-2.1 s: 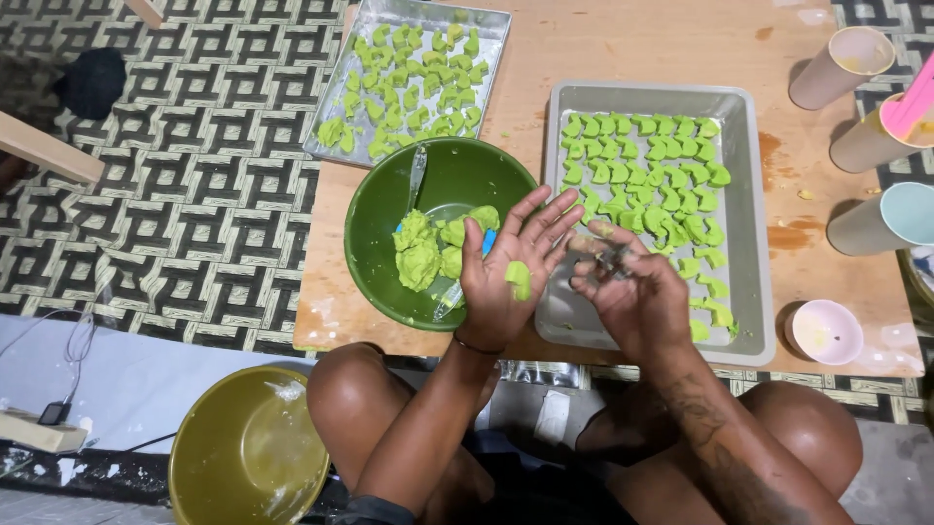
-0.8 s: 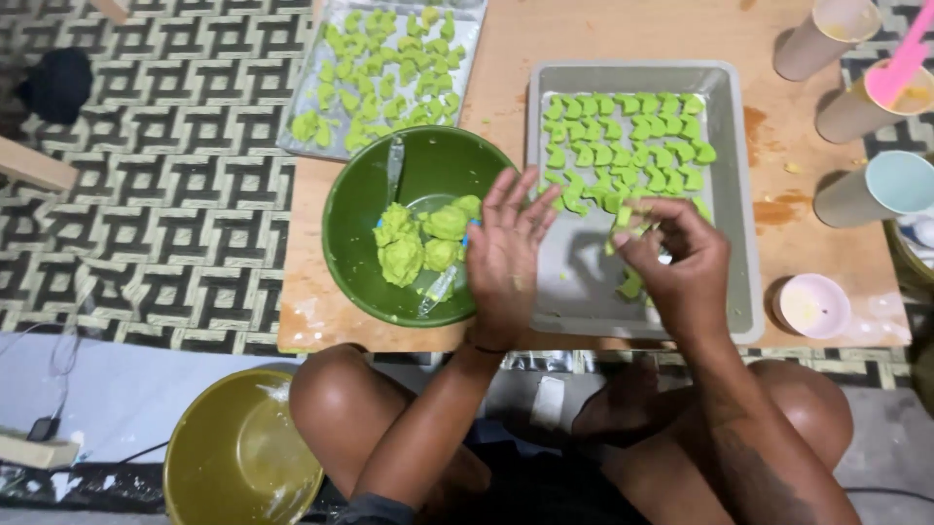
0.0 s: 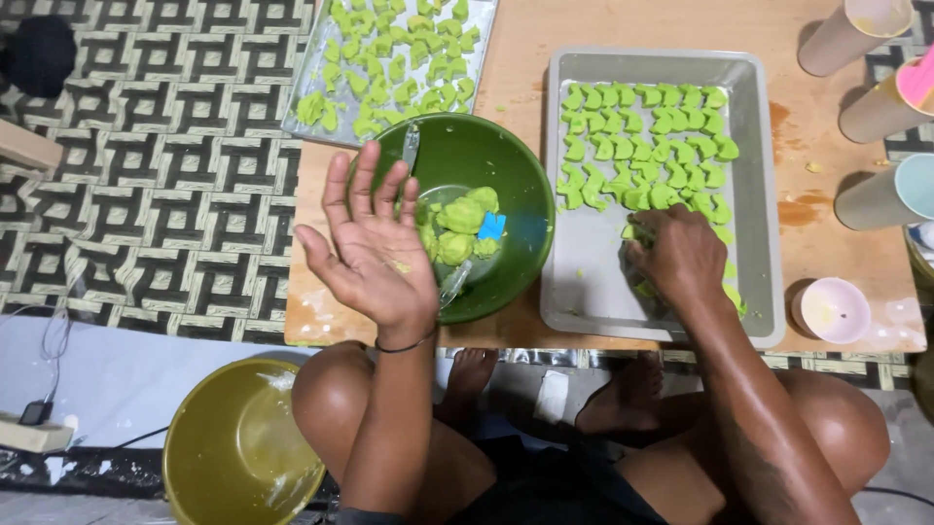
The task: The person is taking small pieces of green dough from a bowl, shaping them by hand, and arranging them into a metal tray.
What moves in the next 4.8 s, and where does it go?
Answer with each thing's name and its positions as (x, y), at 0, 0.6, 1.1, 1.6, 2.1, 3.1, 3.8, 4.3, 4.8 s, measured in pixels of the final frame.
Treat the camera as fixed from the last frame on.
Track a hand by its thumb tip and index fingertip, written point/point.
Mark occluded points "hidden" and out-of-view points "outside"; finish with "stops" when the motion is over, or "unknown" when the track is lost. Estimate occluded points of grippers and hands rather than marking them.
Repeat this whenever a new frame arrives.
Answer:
small lump of green dough: hidden hidden hidden (576, 245) (656, 249) (716, 236) (592, 250) (549, 288) (569, 306)
left hand: (296, 232)/(341, 155) (490, 257)/(490, 224) (493, 245)/(495, 229) (540, 259)/(539, 224) (407, 197)/(465, 154) (302, 224)/(347, 170) (480, 230)/(516, 182) (561, 256)/(550, 189) (625, 338)/(596, 220)
right hand: (635, 247)/(641, 225) (581, 288)/(568, 263) (580, 281)/(571, 261) (583, 234)/(557, 247) (680, 193)/(642, 220) (743, 195)/(715, 176) (595, 265)/(599, 205) (563, 311)/(611, 224) (692, 321)/(705, 194)

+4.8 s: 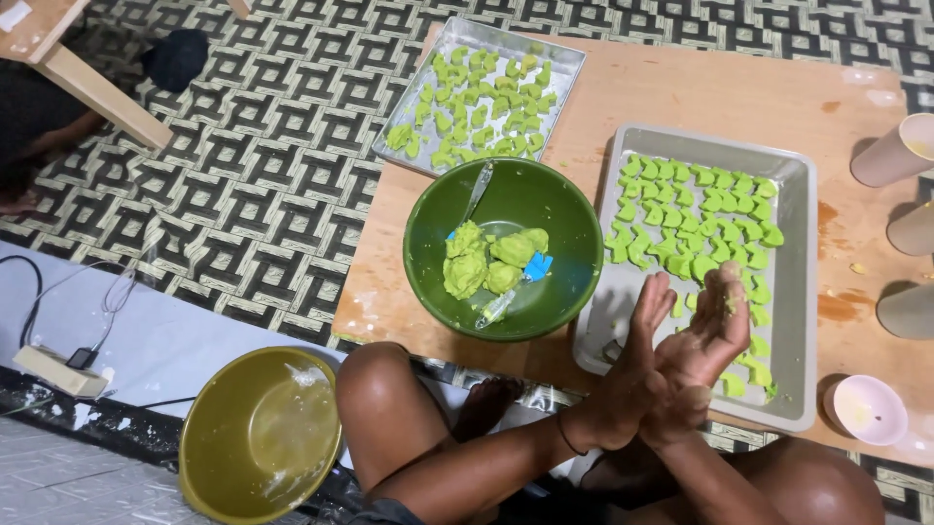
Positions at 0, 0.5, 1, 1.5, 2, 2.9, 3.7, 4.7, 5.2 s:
metal crescent cookie cutter: (613, 350) (613, 350) (613, 350) (613, 350) (611, 352) (609, 354) (585, 337) (588, 331) (599, 350)
small lump of green dough: (616, 350) (632, 372) (619, 362) (658, 392) (617, 364) (554, 319) (570, 328) (571, 330) (583, 351)
left hand: (673, 380)/(654, 278) (594, 314)/(638, 267) (589, 314)/(627, 267) (646, 344)/(663, 290) (592, 307)/(658, 281) (498, 252)/(593, 227) (518, 264)/(602, 235) (517, 267)/(598, 242) (579, 293)/(609, 261)
right hand: (739, 375)/(762, 268) (783, 376)/(780, 268) (778, 321)/(749, 254) (724, 335)/(723, 267) (762, 323)/(749, 259) (620, 372)/(609, 343) (581, 364)/(586, 310) (587, 355)/(593, 306) (612, 344)/(600, 326)

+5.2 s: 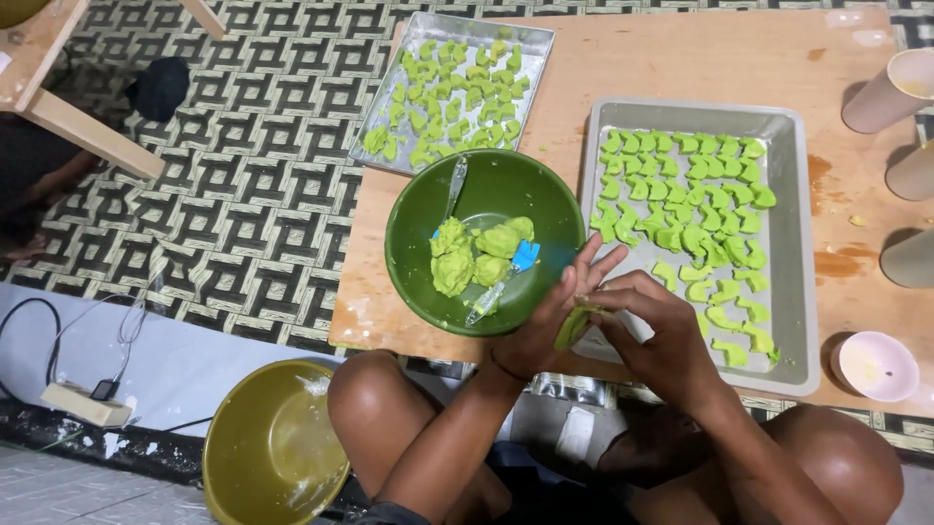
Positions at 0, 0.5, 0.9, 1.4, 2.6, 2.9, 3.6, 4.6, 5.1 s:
metal crescent cookie cutter: (584, 324) (582, 312) (581, 317) (580, 329) (571, 309) (564, 300) (553, 300) (551, 305) (548, 311)
small lump of green dough: (571, 327) (571, 319) (571, 318) (568, 331) (619, 325) (622, 323) (617, 311) (597, 343) (597, 342)
green dough crescent: hidden hidden hidden hidden hidden (564, 301) (552, 301) (549, 307) (547, 312)
left hand: (558, 268)/(590, 233) (554, 259)/(573, 223) (554, 263)/(579, 223) (546, 256)/(576, 224) (525, 242)/(585, 219) (512, 233)/(583, 212) (487, 241)/(558, 200) (486, 260)/(546, 206) (469, 269)/(542, 204)
right hand: (596, 316)/(581, 300) (606, 306)/(595, 287) (580, 344)/(576, 305) (576, 341)/(566, 318) (583, 325)/(576, 282) (579, 337)/(579, 291) (617, 315)/(608, 301) (556, 348)/(556, 317) (551, 346)/(557, 333)

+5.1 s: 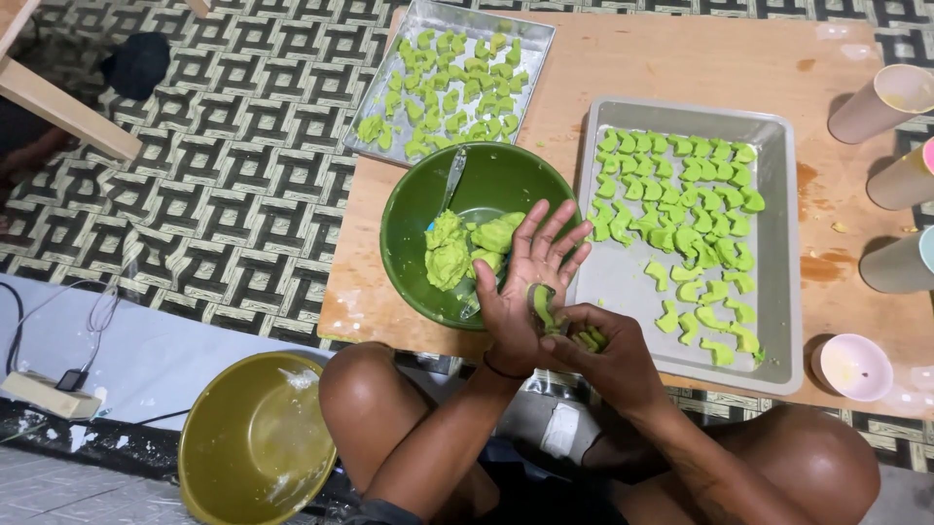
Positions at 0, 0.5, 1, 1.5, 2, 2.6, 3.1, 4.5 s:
metal crescent cookie cutter: (541, 306) (544, 304) (562, 309) (568, 311) (575, 312) (569, 309) (578, 301) (620, 275)
small lump of green dough: (590, 338) (613, 327) (622, 331) (615, 332) (611, 333) (611, 331) (623, 333) (667, 305)
green dough crescent: (543, 306) (548, 304) hidden hidden hidden hidden (571, 301) hidden
left hand: (467, 259)/(542, 199) (479, 258)/(551, 202) (514, 265)/(562, 207) (544, 283)/(574, 212) (556, 291)/(579, 213) (541, 285)/(572, 212) (522, 253)/(578, 219) (614, 282)/(615, 261)
right hand: (544, 341)/(550, 329) (617, 288)/(598, 310) (570, 331)/(584, 281) (567, 329)/(575, 299) (573, 326)/(575, 320) (570, 324)/(579, 318) (579, 323)/(584, 319) (633, 289)/(629, 276)

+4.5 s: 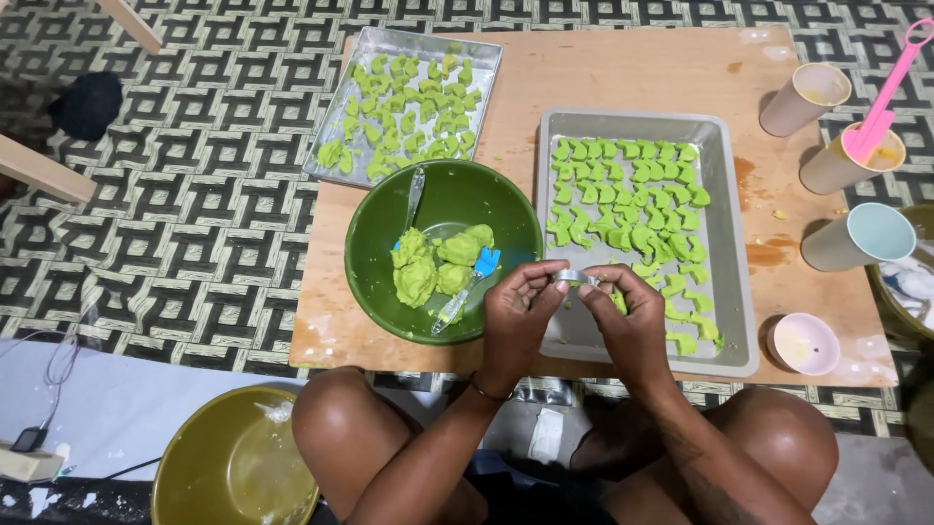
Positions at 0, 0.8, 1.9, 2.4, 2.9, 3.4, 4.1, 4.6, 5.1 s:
metal crescent cookie cutter: (572, 276) (565, 285) (559, 296) (531, 300) (534, 302) (486, 276) (566, 305) stops
small lump of green dough: (617, 300) (595, 317) (606, 320) (676, 281) (672, 288) (668, 296) (659, 284) (660, 283) (672, 290)
green dough crescent: hidden (577, 299) (584, 286) (643, 261) (605, 293) stops
left hand: (566, 282)/(566, 263) (560, 290)/(571, 268) (548, 288)/(558, 273) (538, 283)/(539, 270) (539, 285)/(539, 273) (489, 260)/(487, 245) (552, 296)/(563, 274) (400, 253)/(402, 254) (403, 259)/(385, 240)
right hand: (585, 288)/(581, 275) (586, 281)/(570, 287) (603, 279)/(595, 298) (638, 279)/(645, 261) (605, 306)/(618, 300) (677, 255)/(655, 247) (679, 258)/(661, 249) (687, 255)/(664, 252) (699, 260)/(676, 254)

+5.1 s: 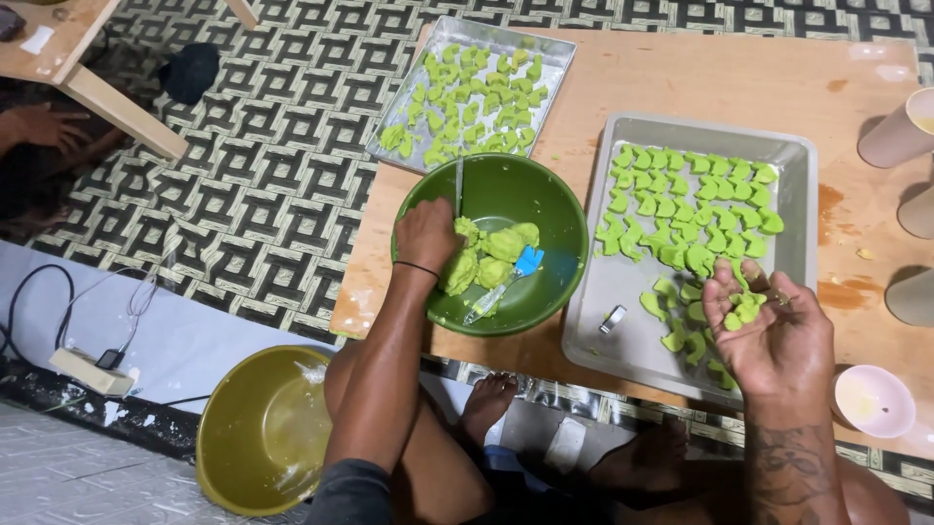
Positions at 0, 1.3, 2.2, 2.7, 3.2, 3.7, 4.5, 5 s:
small lump of green dough: (744, 308) (636, 288) (725, 295) (714, 255) (754, 274) (754, 254) (697, 269) (733, 318)
blue brush with clear handle: (458, 190) (497, 176) stops
left hand: (458, 243)/(443, 223) (613, 295)/(633, 258) (528, 216)/(532, 205) (513, 205)/(512, 190) (516, 209)/(514, 192) (524, 213)/(521, 197) (524, 212)/(531, 200) (525, 216)/(531, 203)
right hand: (781, 279)/(755, 268) (638, 279)/(641, 270) (766, 247)/(735, 247) (753, 259)/(727, 228) (860, 259)/(774, 229) (797, 257)/(754, 229) (737, 260)/(698, 240) (785, 251)/(759, 309)

